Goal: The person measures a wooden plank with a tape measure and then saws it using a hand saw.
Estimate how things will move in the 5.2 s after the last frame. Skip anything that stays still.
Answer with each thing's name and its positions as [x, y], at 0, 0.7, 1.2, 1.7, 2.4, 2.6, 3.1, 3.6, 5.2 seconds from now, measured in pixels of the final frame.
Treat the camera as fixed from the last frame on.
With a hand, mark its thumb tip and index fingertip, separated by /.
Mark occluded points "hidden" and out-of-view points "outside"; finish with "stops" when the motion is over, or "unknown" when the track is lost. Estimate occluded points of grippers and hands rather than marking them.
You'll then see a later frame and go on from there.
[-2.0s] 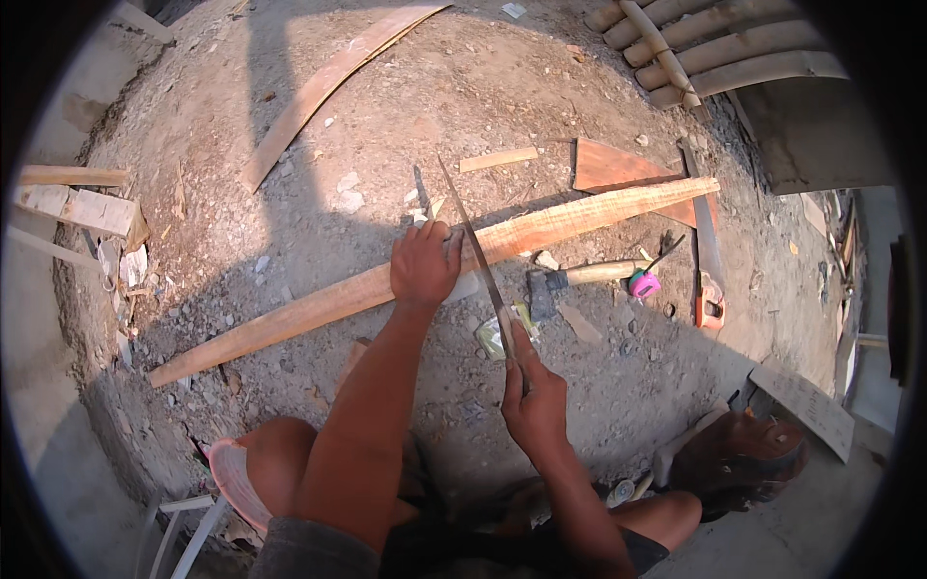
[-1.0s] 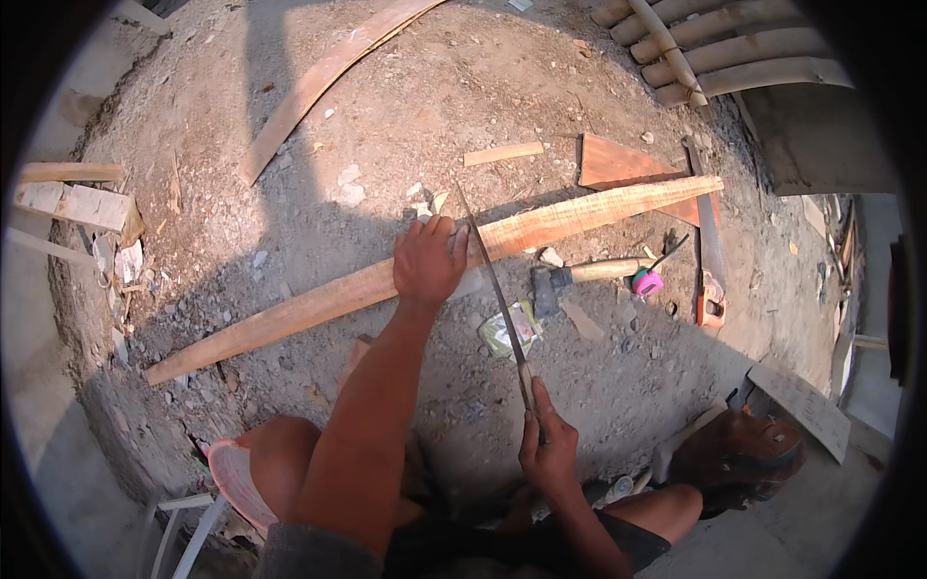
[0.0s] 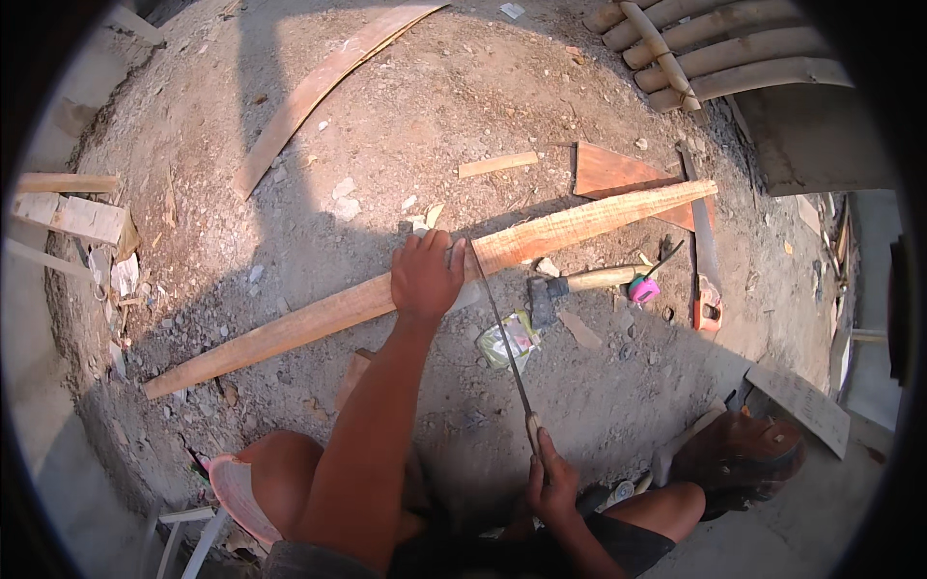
narrow hand saw with wooden handle: [513, 362] [474, 266] [475, 277] [469, 265] [518, 349] [465, 238] [470, 233] [471, 239] [469, 279]
right hand: [534, 448]/[538, 414] [501, 365]/[503, 326] [511, 377]/[510, 341] [505, 351]/[503, 307] [545, 433]/[546, 387] [496, 315]/[494, 274] [495, 310]/[494, 272] [502, 312]/[499, 271] [509, 371]/[508, 331]

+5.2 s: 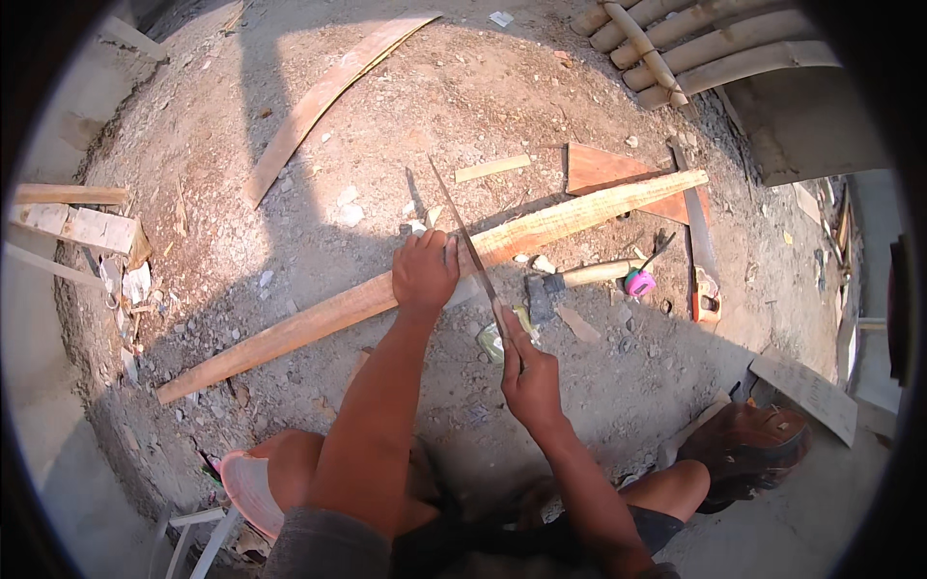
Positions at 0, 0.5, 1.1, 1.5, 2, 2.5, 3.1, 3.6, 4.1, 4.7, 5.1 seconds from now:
narrow hand saw with wooden handle: [481, 272] [479, 264] [522, 328] [487, 265] [483, 271] [482, 269] [520, 331] [521, 340] [501, 306] [528, 355] [493, 296]
right hand: [520, 361]/[519, 322] [518, 339]/[511, 299] [540, 400]/[541, 354] [519, 338]/[518, 296] [522, 349]/[523, 307] [520, 342]/[519, 300] [538, 407]/[541, 363] [539, 415]/[539, 374] [523, 385]/[526, 343] [542, 422]/[548, 388] [522, 374]/[524, 338]

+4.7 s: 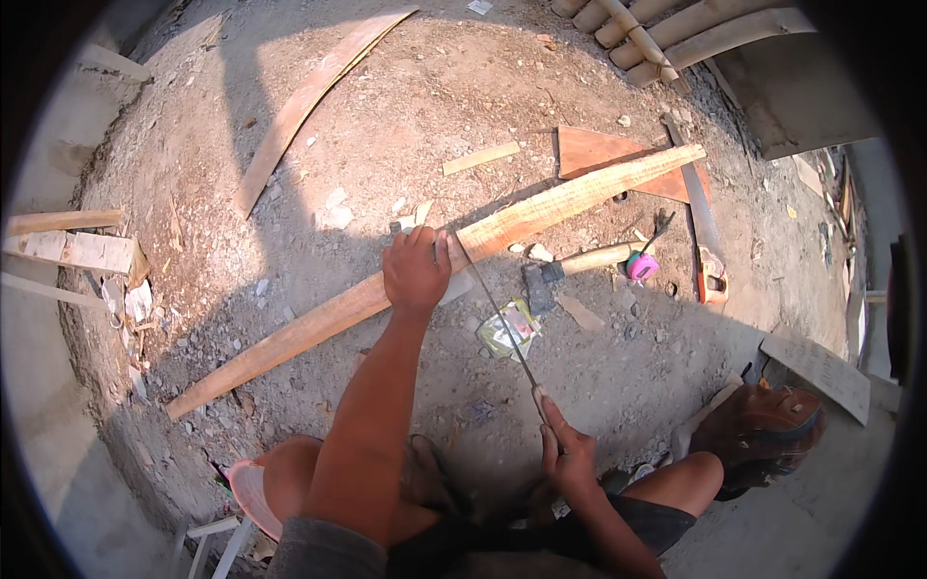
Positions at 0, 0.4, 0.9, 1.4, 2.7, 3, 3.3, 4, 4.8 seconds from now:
narrow hand saw with wooden handle: [517, 350] [475, 293] [482, 299] [487, 308] [472, 247] [514, 354] [463, 256] [515, 352] [501, 330]
right hand: [538, 417]/[539, 383] [512, 370]/[510, 333] [519, 376]/[514, 340] [515, 376]/[513, 337] [500, 317]/[498, 276] [541, 418]/[535, 379] [499, 337]/[496, 297] [531, 411]/[535, 371] [528, 400]/[530, 361]

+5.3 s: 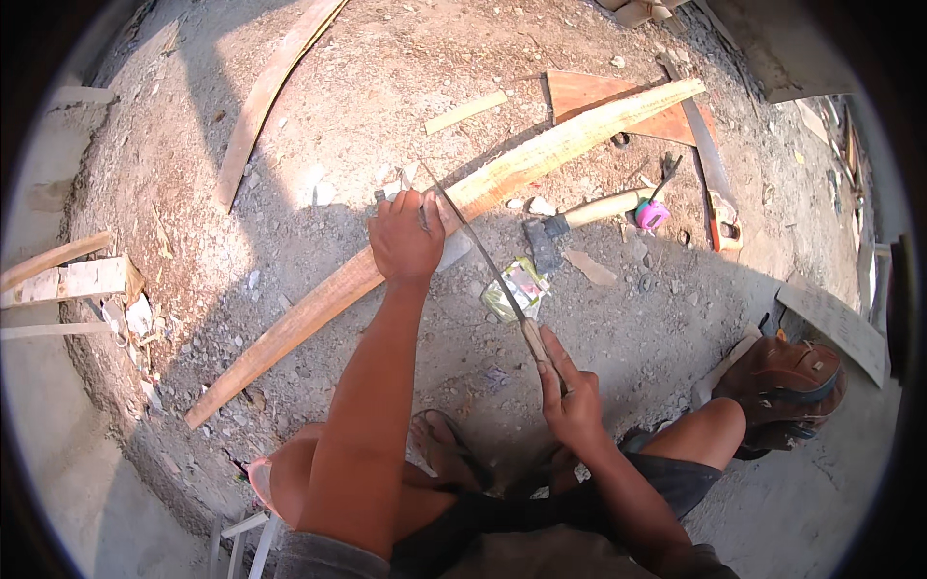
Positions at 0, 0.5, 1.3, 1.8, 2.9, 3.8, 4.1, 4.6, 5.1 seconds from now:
narrow hand saw with wooden handle: [501, 282] [505, 288] [479, 256] [488, 272] [459, 216] [527, 321] [481, 238] [478, 231] [473, 228]
long wooden plank: [449, 208] [448, 212] [438, 213] [439, 212] [447, 200] [467, 233] stops
left hand: [428, 197]/[417, 208] [430, 198]/[419, 208] [427, 199]/[416, 210] [425, 198]/[415, 207] [425, 192]/[414, 200] [452, 219]/[440, 223] stops
right hand: [536, 360]/[538, 318] [549, 359]/[548, 324] [529, 332]/[529, 295] [533, 341]/[533, 303] [497, 279]/[502, 243] [561, 398]/[567, 356] [521, 321]/[517, 278] [514, 314]/[514, 274] [515, 310]/[520, 268]

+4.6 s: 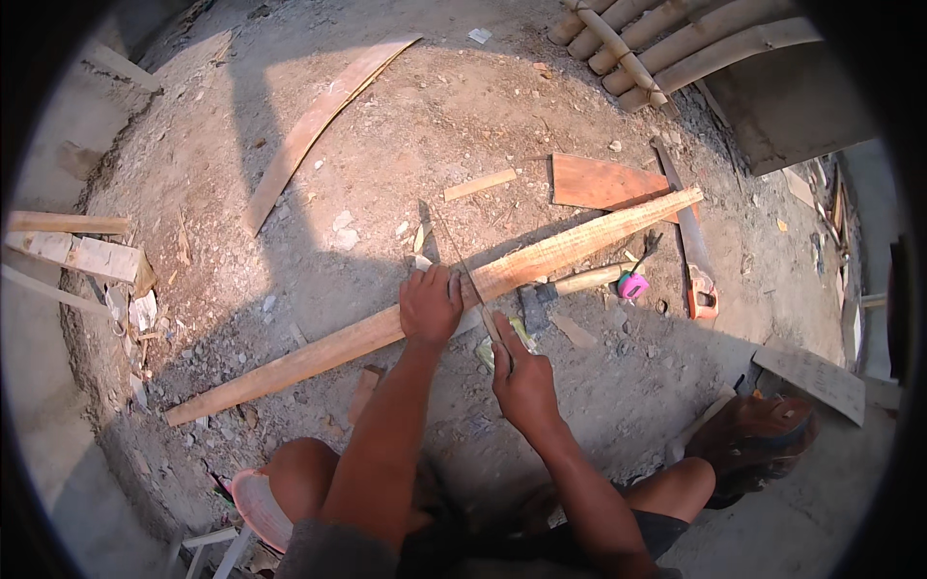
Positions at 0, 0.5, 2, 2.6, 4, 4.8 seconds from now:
narrow hand saw with wooden handle: [475, 289] [471, 287] [474, 318] [507, 381] [497, 358] [473, 282]
long wooden plank: [466, 289] [466, 291] [452, 292] [444, 285] [456, 293] [467, 289]
left hand: [453, 278]/[443, 280] [451, 279]/[441, 277] [446, 282]/[436, 283] [428, 273]/[414, 279] [443, 281]/[434, 284] [453, 278]/[444, 282]
right hand: [500, 362]/[502, 328] [501, 359]/[507, 323] [498, 377]/[504, 345] [517, 454]/[530, 417] [513, 412]/[518, 377] [496, 350]/[502, 319]

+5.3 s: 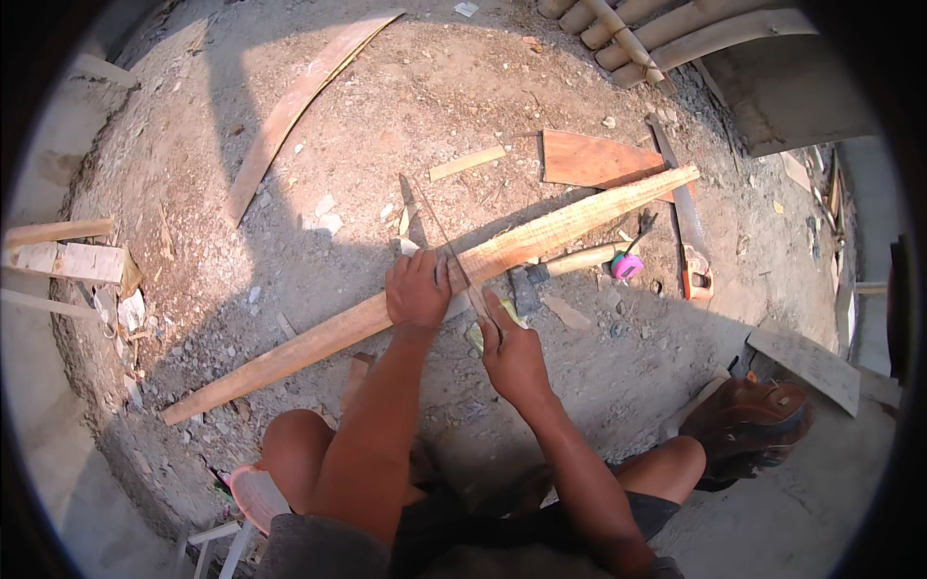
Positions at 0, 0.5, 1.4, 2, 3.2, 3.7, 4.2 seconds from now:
narrow hand saw with wooden handle: [459, 269] [456, 259] [484, 340] [468, 279] [474, 326] [479, 336] [481, 353]
long wooden plank: [455, 274] [456, 272] [445, 276] [457, 271] [434, 278] stops
left hand: [436, 264]/[428, 268] [439, 263]/[429, 265] [436, 266]/[426, 267] [437, 262]/[428, 265] [423, 265]/[414, 268] stops
right hand: [485, 338]/[489, 306] [483, 332]/[487, 299] [515, 411]/[517, 376] [492, 352]/[496, 319] [507, 410]/[513, 372] [500, 412]/[507, 377] [505, 419]/[509, 384]

